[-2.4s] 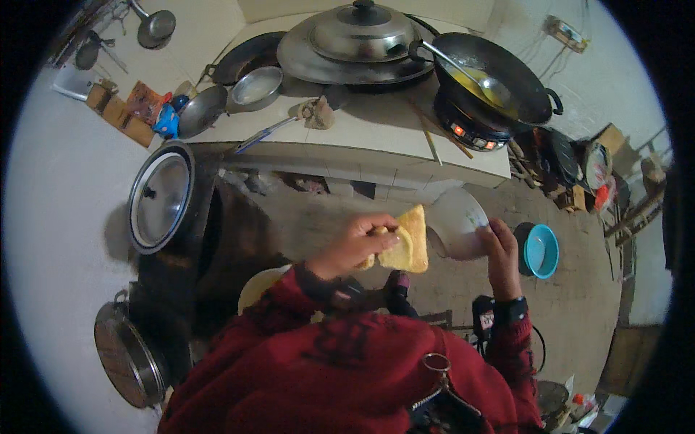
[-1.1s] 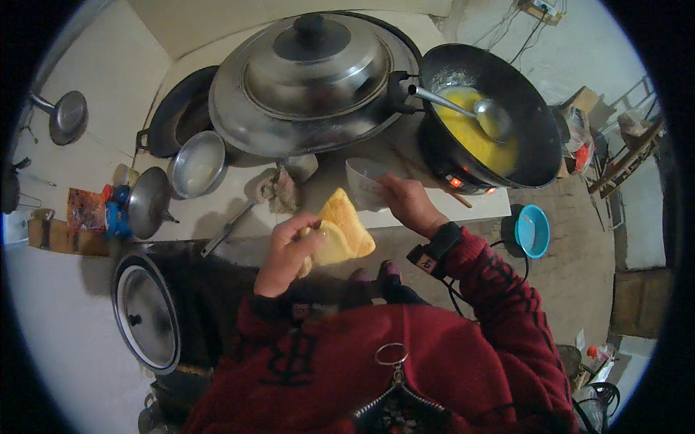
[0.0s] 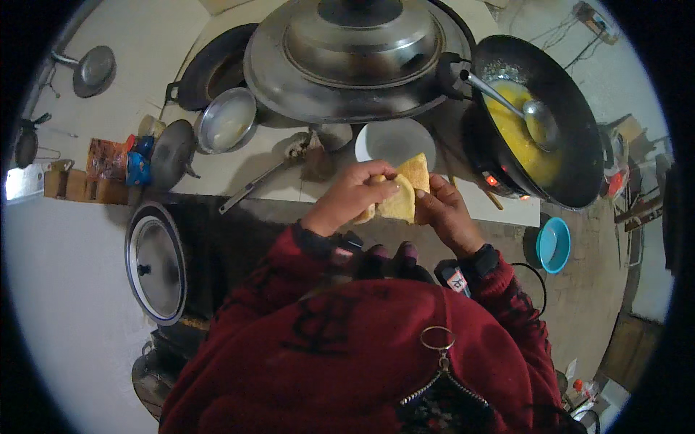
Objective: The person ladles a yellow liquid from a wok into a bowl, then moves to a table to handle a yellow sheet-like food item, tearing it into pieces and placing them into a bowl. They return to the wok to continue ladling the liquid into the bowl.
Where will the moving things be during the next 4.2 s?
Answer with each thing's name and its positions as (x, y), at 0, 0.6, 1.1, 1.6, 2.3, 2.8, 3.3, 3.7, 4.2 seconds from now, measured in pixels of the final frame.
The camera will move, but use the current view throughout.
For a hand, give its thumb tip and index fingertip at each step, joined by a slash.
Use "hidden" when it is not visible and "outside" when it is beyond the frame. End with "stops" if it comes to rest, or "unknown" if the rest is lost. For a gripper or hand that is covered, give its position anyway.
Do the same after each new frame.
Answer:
large golden flatbread piece: (414, 179) (428, 228) (427, 246) (417, 262) (405, 212) (402, 183) (418, 170) (414, 212) (419, 215)
small pale flatbread piece: (394, 199) (417, 169) (422, 200) (441, 215) (469, 147) (381, 146) (404, 157) stops
left hand: (394, 184)/(396, 181) (392, 161)/(393, 157) (404, 204)/(405, 201) (410, 218)/(400, 220) (394, 139)/(398, 142) (388, 145)/(387, 140) (399, 144)/(394, 129) (399, 204)/(405, 191) (396, 207)/(409, 187)
right hand: (422, 191)/(412, 179) (431, 200)/(418, 196) (418, 214)/(416, 217) (412, 230)/(408, 235) (421, 170)/(406, 184) (412, 159)/(416, 148) (428, 159)/(426, 150) (430, 199)/(409, 203) (423, 203)/(409, 194)

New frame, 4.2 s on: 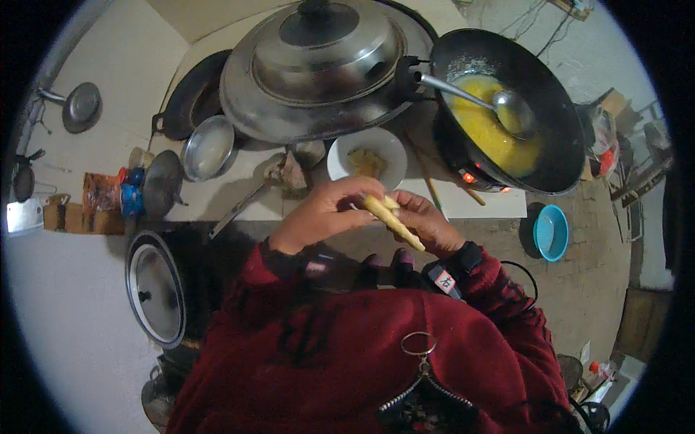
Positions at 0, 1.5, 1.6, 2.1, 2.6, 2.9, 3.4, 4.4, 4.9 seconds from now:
large golden flatbread piece: (392, 221) (387, 153) (385, 154) (411, 152) (393, 181) (382, 184) (376, 175) (345, 152) (340, 161)
left hand: (367, 216)/(379, 195) (373, 143)/(375, 150) (369, 145)/(372, 150) (346, 152)/(354, 153) (360, 170)/(360, 160) (373, 173)/(368, 182) (363, 156)/(378, 170) (315, 134)/(331, 142) (337, 159)/(342, 162)
right hand: (394, 209)/(381, 202) (403, 125)/(383, 132) (404, 124)/(385, 131) (416, 140)/(406, 142) (393, 173)/(389, 164) (380, 187)/(376, 188) (377, 189)/(375, 184) (371, 182)/(369, 171) (370, 177)/(369, 151)

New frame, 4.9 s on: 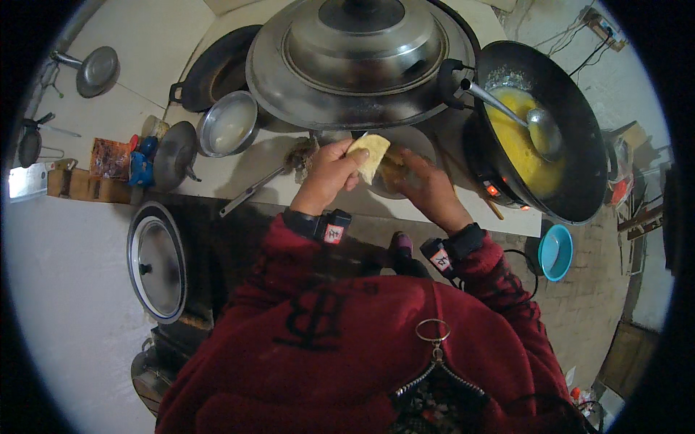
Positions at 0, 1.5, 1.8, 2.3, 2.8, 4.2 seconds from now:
large golden flatbread piece: (369, 155) (379, 163) (402, 171) stops
long metal ladle: (517, 117) (517, 117) (517, 117) (520, 119) (514, 122) (518, 132)
left hand: (366, 153)/(371, 157) (373, 136)/(376, 145) (378, 145)/(377, 140) (464, 87)/(467, 69) (472, 106)/(472, 92) (474, 111)/(485, 103)
right hand: (398, 176)/(400, 150) (402, 186)/(404, 169) (408, 189)/(415, 156) (492, 232)/(485, 230) (543, 229)/(536, 228) unknown

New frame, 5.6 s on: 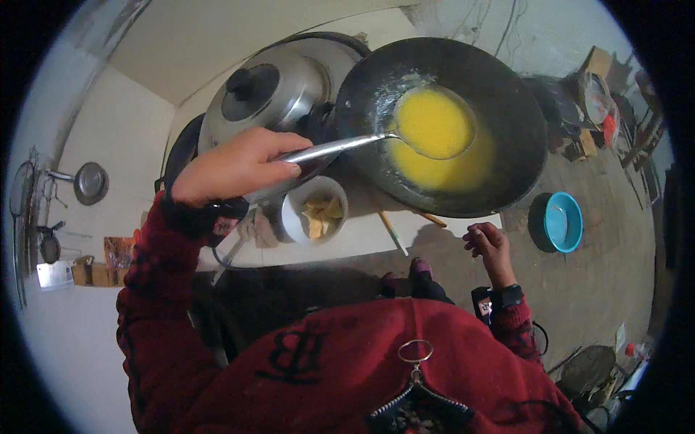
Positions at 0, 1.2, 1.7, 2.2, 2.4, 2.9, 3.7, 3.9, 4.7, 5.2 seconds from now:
white bowl: (315, 210) (315, 210) (315, 210) (326, 211) (333, 214) stops
long metal ladle: (375, 138) (266, 229) (260, 210) (266, 216) (268, 218) (292, 143) (438, 159) (438, 165) (282, 195) (261, 231)
left hand: (295, 173)/(312, 151) (228, 273)/(233, 258) (226, 266)/(227, 246) (232, 274)/(235, 255) (233, 278)/(238, 260) (231, 228)/(238, 199) (374, 167)/(395, 151) (374, 174)/(392, 158) (211, 258)/(221, 242) (219, 281)/(220, 272)
right hand: (476, 230)/(470, 230) (448, 239)/(442, 242) (384, 228)/(380, 219) (359, 215)/(359, 204) (368, 217)/(368, 203) (406, 238)/(397, 226) (463, 248)/(455, 238) (462, 246)/(455, 235) (435, 245)/(426, 236) (417, 249)/(409, 242)

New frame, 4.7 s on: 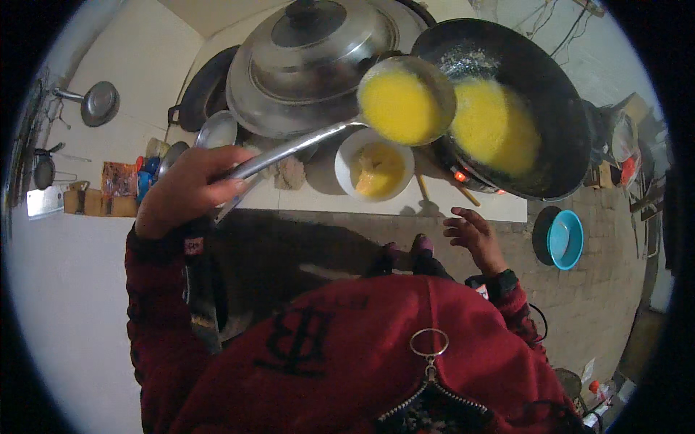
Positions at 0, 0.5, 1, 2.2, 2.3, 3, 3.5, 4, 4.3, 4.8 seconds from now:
long metal ladle: (337, 128) (295, 166) (298, 144) (451, 62) (455, 69) (496, 132) (333, 117) (299, 162) (305, 147) (305, 156)
left hand: (238, 183)/(252, 168) (235, 214)/(238, 205) (241, 202)/(245, 186) (397, 74)/(411, 59) (402, 79)/(416, 64) (417, 135)/(432, 124) (230, 188)/(247, 169) (239, 218)/(244, 205) (246, 208)/(247, 193) (239, 224)/(246, 211)
right hand: (463, 221)/(454, 211) (446, 221)/(436, 213) (448, 221)/(439, 212) (482, 239)/(475, 230) (484, 239)/(477, 231) (483, 232)/(475, 223) (465, 221)/(456, 214) (448, 219)/(439, 212) stops

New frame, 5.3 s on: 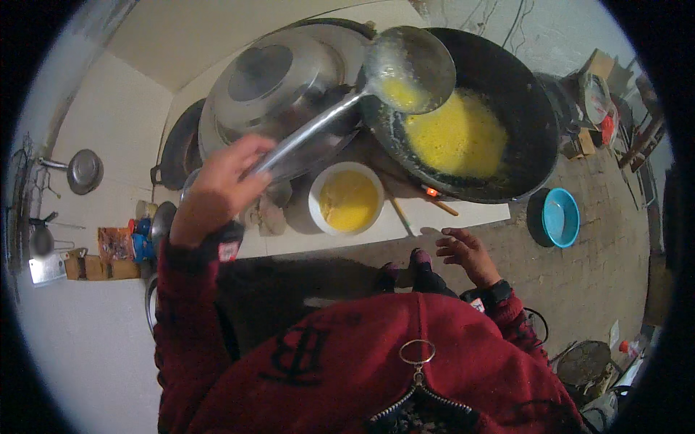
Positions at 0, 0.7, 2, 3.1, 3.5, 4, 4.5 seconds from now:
long metal ladle: (342, 106) (421, 90) (377, 113) (265, 205) (274, 204) (305, 126) (406, 94)
left hand: (263, 174)/(270, 154) (353, 114)/(369, 94) (296, 161)/(309, 137) (224, 275)/(221, 258) (227, 278)/(225, 260) (235, 218)/(239, 191) (354, 123)/(365, 105)
right hand: (453, 239)/(445, 233) (472, 241)/(464, 235) (472, 201)/(465, 203) (484, 196)/(479, 197) (485, 196)/(480, 198) (480, 199)/(473, 200) (474, 206)/(469, 210)

